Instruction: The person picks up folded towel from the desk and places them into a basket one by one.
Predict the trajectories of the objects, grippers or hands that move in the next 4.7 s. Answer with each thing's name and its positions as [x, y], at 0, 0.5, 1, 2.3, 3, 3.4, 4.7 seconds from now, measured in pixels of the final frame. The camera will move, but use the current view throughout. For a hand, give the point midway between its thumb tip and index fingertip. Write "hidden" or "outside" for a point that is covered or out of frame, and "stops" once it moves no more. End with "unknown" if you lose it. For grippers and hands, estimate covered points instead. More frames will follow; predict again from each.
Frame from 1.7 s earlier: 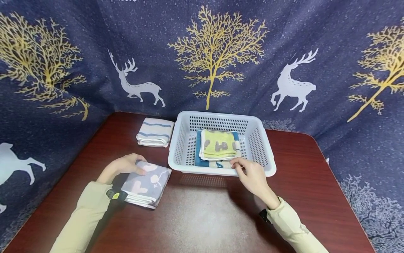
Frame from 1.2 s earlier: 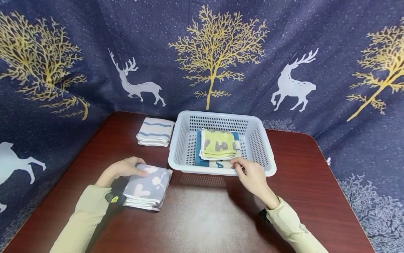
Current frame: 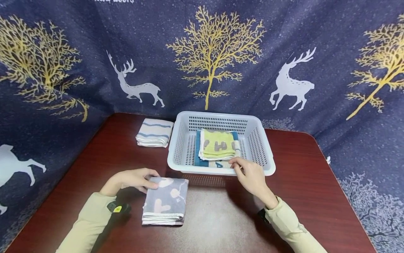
gray towel with pink patterns: [165, 200] [171, 203] [175, 205] [196, 200] [198, 200] [199, 200] [207, 207]
left hand: [158, 186] [163, 189] [166, 190] [184, 182] [185, 185] [187, 190] [196, 198]
right hand: [232, 164] [232, 164] [232, 165] [235, 170] [243, 181] [240, 189] [230, 195]

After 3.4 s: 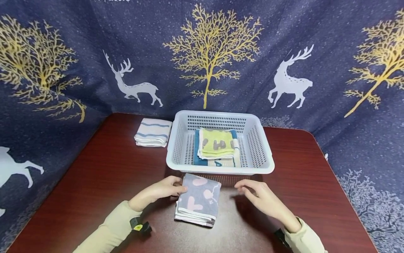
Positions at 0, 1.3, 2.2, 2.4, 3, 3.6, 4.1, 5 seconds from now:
gray towel with pink patterns: [198, 200] [207, 206] [211, 207] [212, 207] [214, 205] [216, 199] [216, 185] [218, 157]
left hand: [186, 189] [195, 197] [199, 201] [199, 201] [201, 199] [200, 193] [200, 179] [200, 156]
right hand: [239, 188] [229, 194] [227, 202] [224, 199] [228, 194] [231, 185] [228, 175] [233, 159]

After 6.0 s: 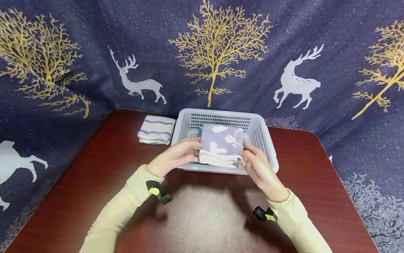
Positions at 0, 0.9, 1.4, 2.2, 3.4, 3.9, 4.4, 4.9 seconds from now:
gray towel with pink patterns: [221, 145] [221, 137] [221, 134] [223, 129] [221, 136] stops
left hand: [201, 145] [207, 138] [207, 135] [206, 131] [207, 135] [200, 136] [197, 135] [187, 133]
right hand: [242, 147] [239, 139] [240, 136] [239, 132] [235, 138] [238, 142] [240, 146] [242, 149]

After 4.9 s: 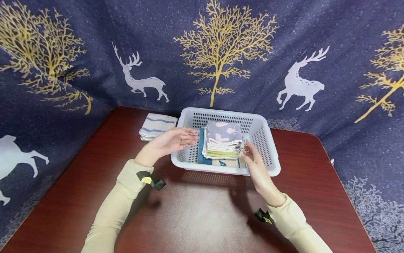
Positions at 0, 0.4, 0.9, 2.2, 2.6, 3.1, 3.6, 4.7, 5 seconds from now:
left hand: [190, 133] [173, 124] [157, 114] [147, 123] [157, 126] [164, 125] [170, 126] [168, 131] [167, 132]
right hand: [244, 150] [236, 155] [232, 164] [230, 171] stops

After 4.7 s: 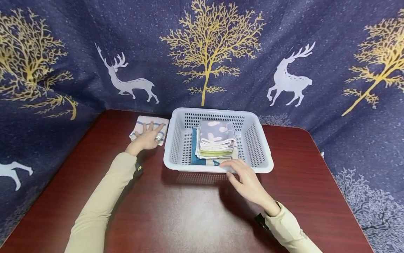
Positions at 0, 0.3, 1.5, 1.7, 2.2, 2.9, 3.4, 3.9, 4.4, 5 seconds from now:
white towel with blue stripes: [150, 130] [149, 130] [146, 136] [145, 137] [142, 141] [138, 148] [137, 154] stops
left hand: [159, 132] [158, 133] [151, 139] [151, 140] [148, 145] [145, 154] [142, 160] [141, 153] [144, 149] [146, 151]

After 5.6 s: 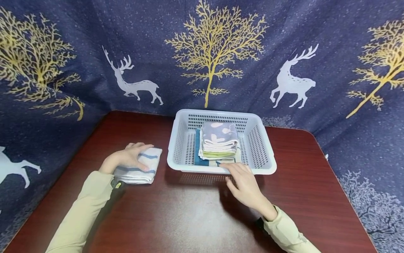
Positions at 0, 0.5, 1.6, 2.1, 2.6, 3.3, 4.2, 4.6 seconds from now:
white towel with blue stripes: [138, 165] [138, 173] [142, 193] [149, 200] [157, 206] [170, 214] [175, 215] [179, 217]
left hand: [148, 158] [147, 162] [141, 182] [149, 181] [156, 190] [165, 193] [166, 191] [170, 192]
right hand: [223, 172] [223, 172] [223, 171] [222, 172] [222, 172] [226, 172] [223, 204] [223, 203]

